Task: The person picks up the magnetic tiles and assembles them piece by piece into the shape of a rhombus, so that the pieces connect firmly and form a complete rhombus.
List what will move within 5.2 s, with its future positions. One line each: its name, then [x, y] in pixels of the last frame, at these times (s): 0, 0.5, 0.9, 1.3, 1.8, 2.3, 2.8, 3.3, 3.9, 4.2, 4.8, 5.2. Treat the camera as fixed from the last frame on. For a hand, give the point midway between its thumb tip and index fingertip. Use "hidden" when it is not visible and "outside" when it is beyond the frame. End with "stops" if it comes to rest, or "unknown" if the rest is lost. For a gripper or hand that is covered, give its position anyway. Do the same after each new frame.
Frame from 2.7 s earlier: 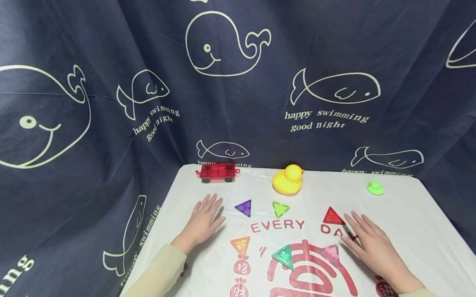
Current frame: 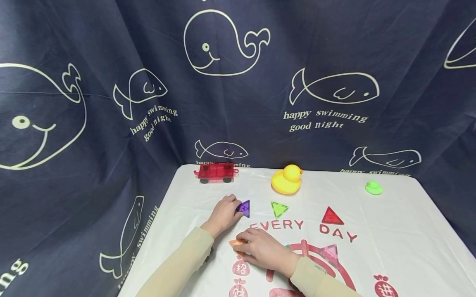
orange triangular magnetic tile: [237, 243] [239, 242] [242, 242] [245, 239] [248, 231] [249, 226] [249, 221] [248, 218] stops
left hand: [246, 209] [246, 209] [244, 210] [242, 210] [239, 209] [239, 212] [240, 216] [244, 217] [247, 219] stops
right hand: [241, 254] [242, 254] [246, 249] [248, 245] [251, 236] [251, 230] [251, 225] stops

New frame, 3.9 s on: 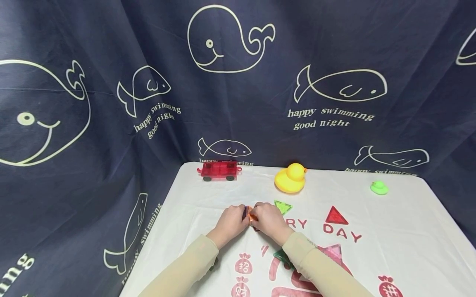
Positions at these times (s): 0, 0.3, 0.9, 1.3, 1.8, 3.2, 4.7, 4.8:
right hand: [255, 222] [254, 221] [254, 222] [255, 222] [256, 220] [291, 209] stops

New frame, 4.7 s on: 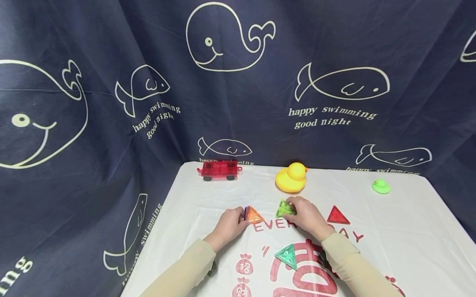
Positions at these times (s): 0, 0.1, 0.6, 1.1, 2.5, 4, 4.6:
lime green triangular magnetic tile: [284, 210] [284, 210] [279, 210] [274, 210] [259, 209] stops
right hand: [290, 212] [289, 212] [286, 214] [282, 218] [265, 216] stops

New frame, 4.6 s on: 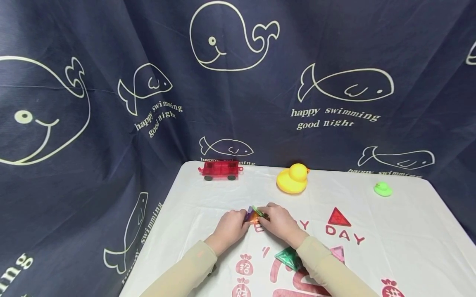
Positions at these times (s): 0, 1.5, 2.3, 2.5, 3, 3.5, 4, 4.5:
teal green triangular magnetic tile: [288, 257] [288, 257] [289, 257] [290, 257] [291, 257] [289, 254] [288, 249] [287, 244]
red triangular magnetic tile: [338, 218] [338, 218] [339, 217] [339, 217] [340, 217] [339, 217] [335, 219] [326, 221]
left hand: [252, 221] [285, 248] [294, 260] [295, 260] [295, 259] [294, 255] [290, 253] [286, 249]
right hand: [263, 216] [327, 212] [341, 221] [341, 220] [341, 222] [341, 221] [337, 223] [328, 225]

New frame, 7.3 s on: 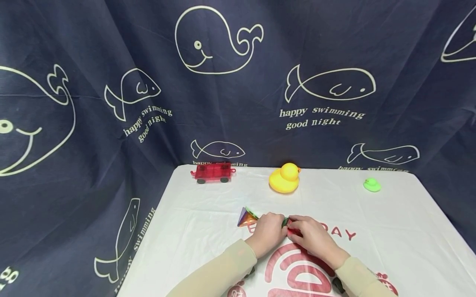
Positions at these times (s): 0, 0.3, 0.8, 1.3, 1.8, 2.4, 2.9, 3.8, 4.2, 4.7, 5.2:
pink triangular magnetic tile: [329, 252] [329, 252] [329, 252] [329, 252] [329, 252] [329, 252] [329, 252] [330, 252] [332, 250] [335, 239] [329, 233]
right hand: [292, 233] [292, 232] [293, 232] [294, 232] [297, 233] [319, 243] [330, 259] [336, 259] [338, 256] [342, 240] [338, 239]

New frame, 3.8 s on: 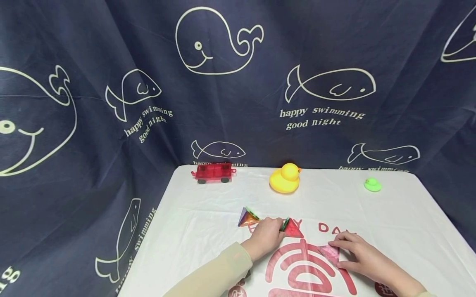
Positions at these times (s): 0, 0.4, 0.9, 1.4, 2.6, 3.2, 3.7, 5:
pink triangular magnetic tile: [331, 252] [332, 250] [335, 239] [329, 233] [306, 223] [299, 222] stops
right hand: [336, 259] [338, 256] [343, 240] [339, 239] [316, 233] [309, 232] [307, 232] [301, 230]

